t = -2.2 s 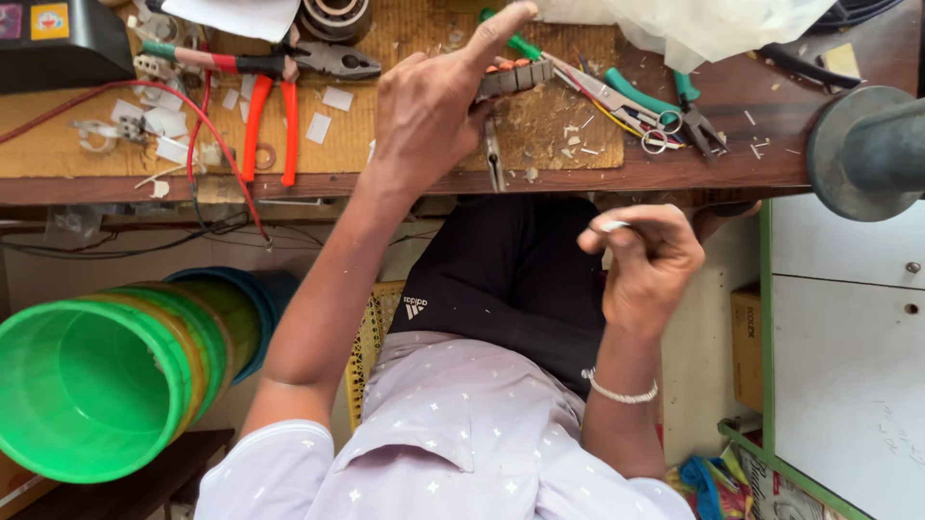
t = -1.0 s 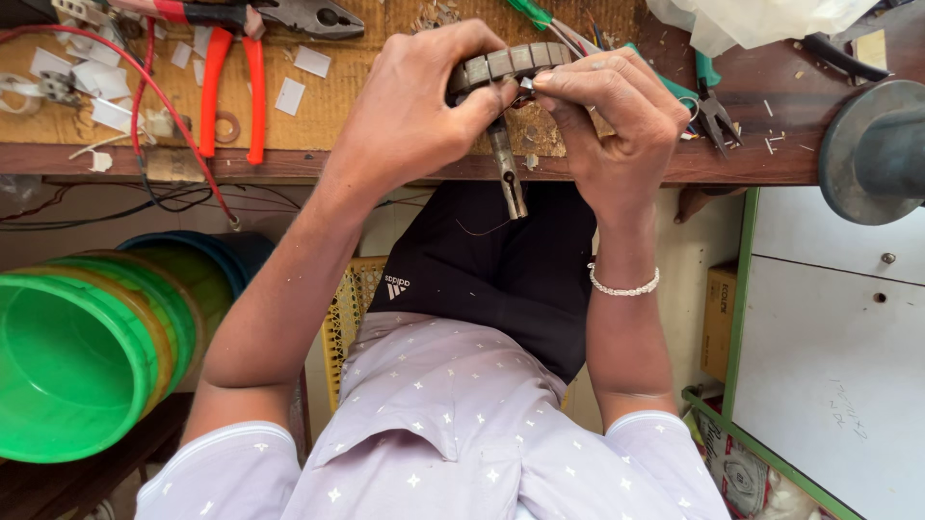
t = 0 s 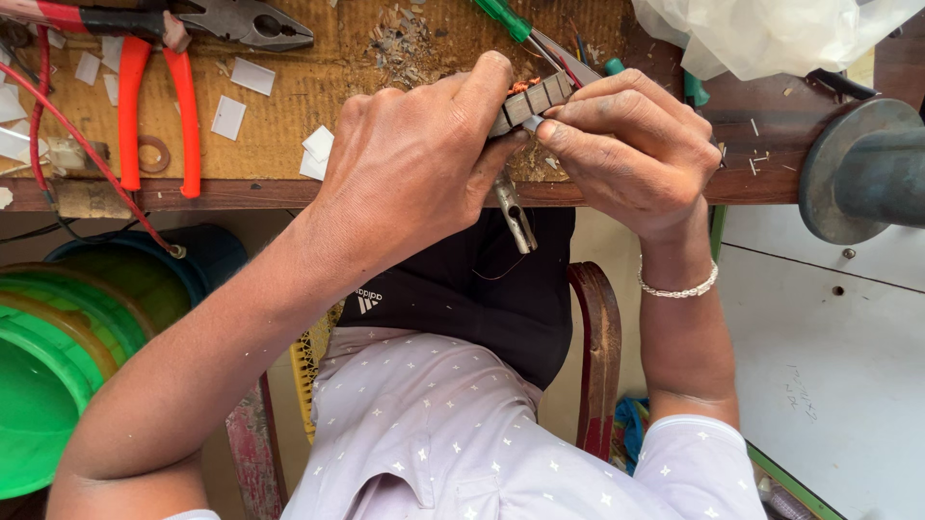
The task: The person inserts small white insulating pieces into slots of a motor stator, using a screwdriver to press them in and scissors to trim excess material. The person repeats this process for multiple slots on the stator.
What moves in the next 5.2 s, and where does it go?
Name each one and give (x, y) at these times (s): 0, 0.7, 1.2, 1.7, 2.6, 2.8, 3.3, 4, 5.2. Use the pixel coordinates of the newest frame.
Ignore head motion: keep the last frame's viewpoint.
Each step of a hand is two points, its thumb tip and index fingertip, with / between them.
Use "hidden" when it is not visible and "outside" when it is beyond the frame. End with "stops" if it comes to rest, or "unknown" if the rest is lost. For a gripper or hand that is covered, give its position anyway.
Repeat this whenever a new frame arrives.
motor stator with copper coils and shaft: (520, 107) (515, 104) (508, 110) (496, 143) (476, 136) (477, 130) (494, 103) (509, 119) (505, 129)
small white insulating piece: (532, 124) (526, 121) (509, 144) (490, 171) hidden hidden hidden hidden hidden
green-handled screwdriver: (520, 30) (520, 30) (520, 30) (520, 30) (520, 30) (520, 30) (520, 30) (570, 8) (605, 212)
left hand: (519, 137)/(483, 94) (508, 143)/(475, 97) (493, 146)/(467, 98) (468, 167)/(485, 108) (486, 162)/(448, 112) (492, 151)/(456, 96) (503, 146)/(479, 93) (505, 163)/(504, 111) (511, 166)/(495, 116)
right hand: (538, 129)/(544, 121) (532, 130)/(530, 125) (532, 139)/(516, 132) (472, 182)/(505, 97) (471, 161)/(499, 95) (480, 153)/(521, 71) (506, 126)/(523, 97) (580, 47)/outside (543, 203)/(580, 188)

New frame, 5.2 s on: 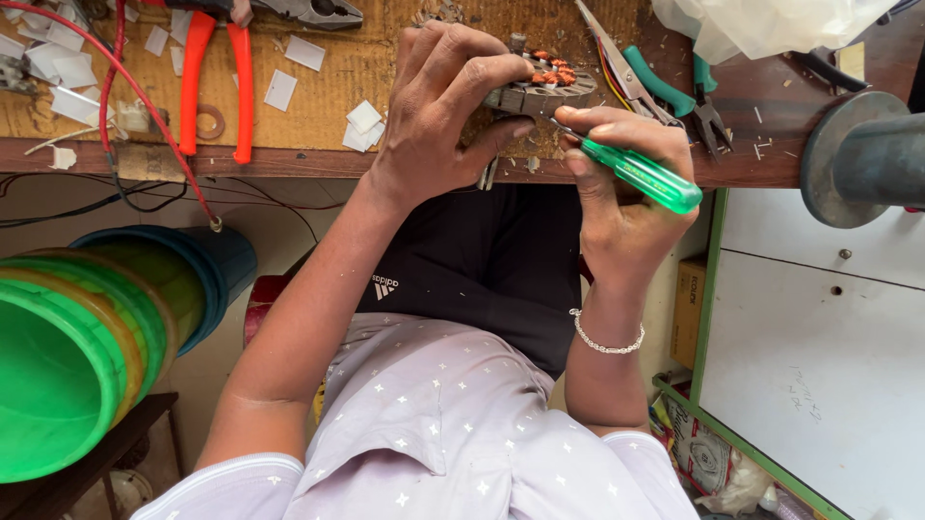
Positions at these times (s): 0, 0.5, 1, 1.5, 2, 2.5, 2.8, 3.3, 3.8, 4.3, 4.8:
motor stator with copper coils and shaft: (529, 87) (530, 87) (546, 100) (508, 86) (511, 87) (509, 89) (507, 87) (511, 85) (511, 91) (516, 84) (505, 98)
green-handled screwdriver: (624, 165) (590, 198) (710, 147) (630, 168) (598, 159) (650, 166) (637, 149) (624, 148) (549, 195) (588, 12) (569, 32)
left hand: (533, 126)/(521, 70) (527, 130)/(525, 71) (514, 120)/(538, 74) (473, 99)/(504, 66) (487, 99)/(510, 68) (474, 102)/(500, 70) (495, 116)/(502, 67) (484, 118)/(503, 78) (490, 123)/(502, 79) (492, 116)/(513, 70) (484, 123)/(498, 74)
right hand: (567, 151)/(601, 138) (536, 158)/(563, 149) (647, 143)/(673, 130) (576, 162)/(610, 137) (548, 153)/(574, 136) (601, 164)/(631, 141) (598, 151)/(625, 122) (586, 149)/(613, 118) (518, 158)/(550, 140) (610, 24)/outside (519, 117)/(513, 51)

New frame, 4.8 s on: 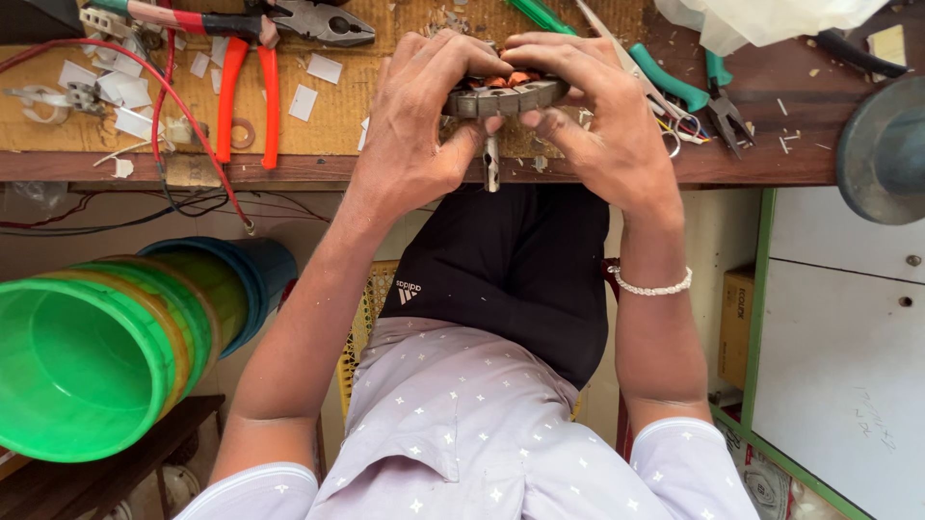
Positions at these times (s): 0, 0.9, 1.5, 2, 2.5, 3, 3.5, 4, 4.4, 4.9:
small white insulating piece: hidden hidden (361, 158) (300, 187) (445, 275) (501, 263) (489, 285) (507, 257) (538, 241) (535, 243)
metal scissors: (640, 78) (640, 78) (640, 78) (640, 78) (667, 142) (677, 162) (735, 97) (615, 226) (547, 299) (539, 297)
left hand: (486, 121)/(495, 72) (413, 195)/(375, 129) (369, 197)/(360, 173) (297, 191)/(279, 193) (444, 270)/(446, 271) (493, 266)/(501, 251) (487, 281)/(491, 278) (496, 259)/(502, 246) (536, 237)/(537, 229) (532, 234)/(532, 233)
right hand: (517, 112)/(508, 51) (768, 173)/(763, 167) (729, 236)/(726, 229) (791, 167)/(782, 159) (673, 174)/(695, 147) (676, 216)/(722, 151) (667, 132)/(694, 108) unknown

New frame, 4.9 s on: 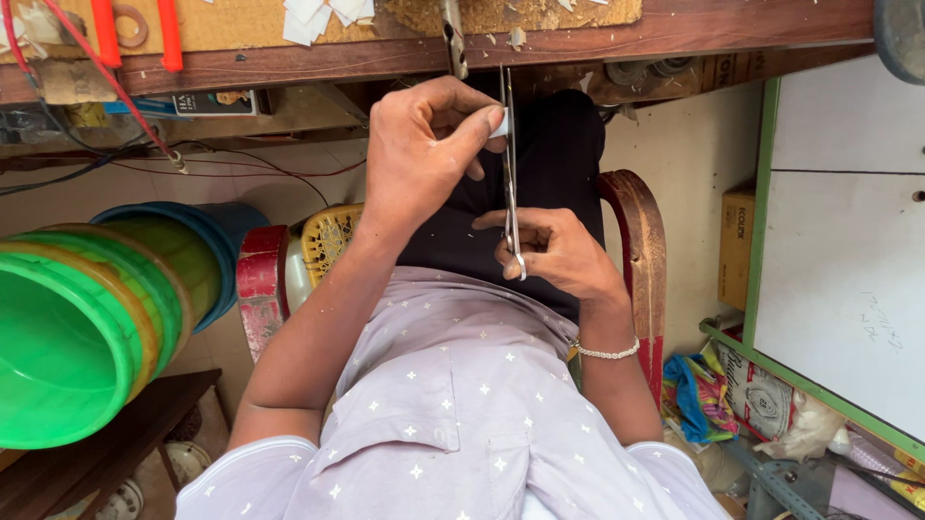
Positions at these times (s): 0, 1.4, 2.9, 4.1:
small white insulating piece: (500, 123) (489, 122) (523, 124) (500, 137)
metal scissors: (510, 188) (570, 162) (531, 197) (696, 11)
left hand: (495, 110)/(497, 113) (476, 115)/(482, 110) (519, 112)/(523, 110) (482, 137)/(483, 132)
right hand: (500, 272)/(483, 229) (523, 258)/(514, 205) (509, 293)/(491, 238) (671, 86)/(708, 28)

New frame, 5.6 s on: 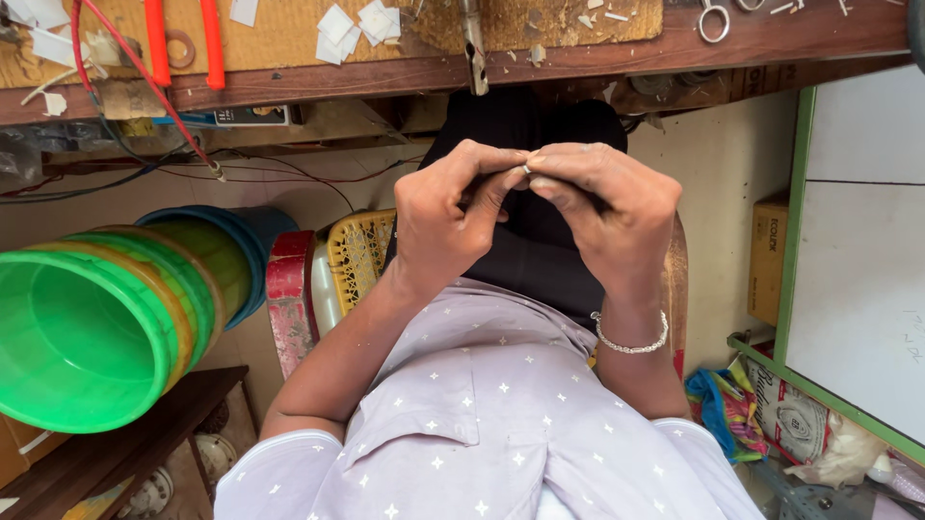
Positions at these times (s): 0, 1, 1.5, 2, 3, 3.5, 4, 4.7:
small white insulating piece: (526, 169) (558, 167) hidden hidden (446, 346) (409, 297) (699, 291) outside
left hand: (518, 168)/(518, 156) (547, 173)/(548, 161) (529, 189)/(524, 186) (515, 178)/(508, 176) (425, 359)/(417, 348) (376, 327)/(362, 294) (456, 337)/(463, 320) (586, 153)/(641, 108)
right hand: (531, 171)/(542, 157) (561, 161)/(574, 146) (530, 181)/(553, 183) (527, 176)/(535, 168) (473, 326)/(482, 316) (435, 281)/(453, 277) (515, 305)/(507, 291) outside

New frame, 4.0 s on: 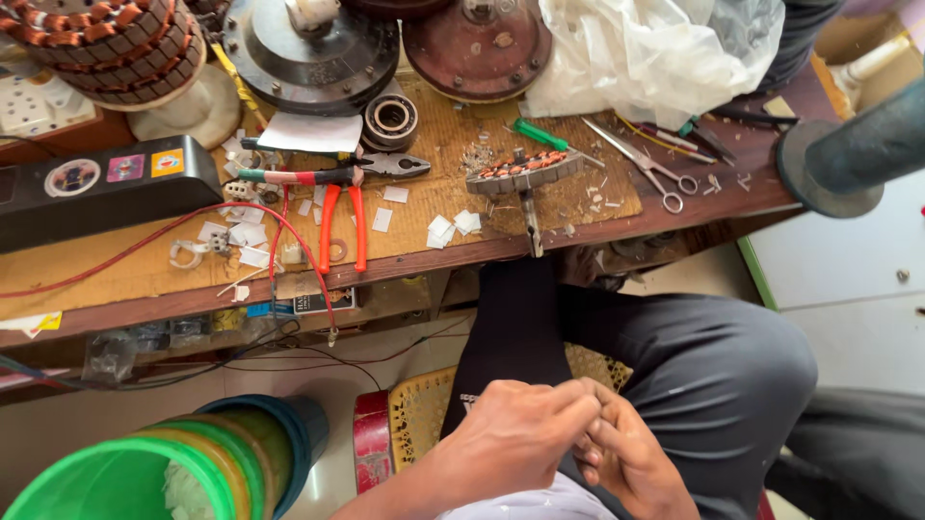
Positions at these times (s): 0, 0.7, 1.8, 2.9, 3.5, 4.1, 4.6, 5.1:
motor stator with copper coils and shaft: (522, 173) (522, 173) (587, 144) (579, 138) (576, 154) (569, 139) (574, 141) (576, 143)
small white insulating piece: (711, 385) outside (615, 186) (595, 171) (589, 196) (631, 158) (593, 145) (592, 147)
left hand: (564, 441)/(572, 423) (639, 306)/(663, 285) (585, 165)/(588, 129) (581, 152)/(584, 121) (576, 171)/(590, 121) (572, 159)/(565, 132) (573, 163)/(567, 133) (573, 167)/(564, 137)
right hand: (590, 419)/(577, 413) outside/(920, 354) (617, 179)/(633, 176) (598, 170)/(609, 159) (601, 190)/(607, 182) (626, 154)/(641, 147) (600, 143)/(610, 135) (606, 144)/(607, 139)

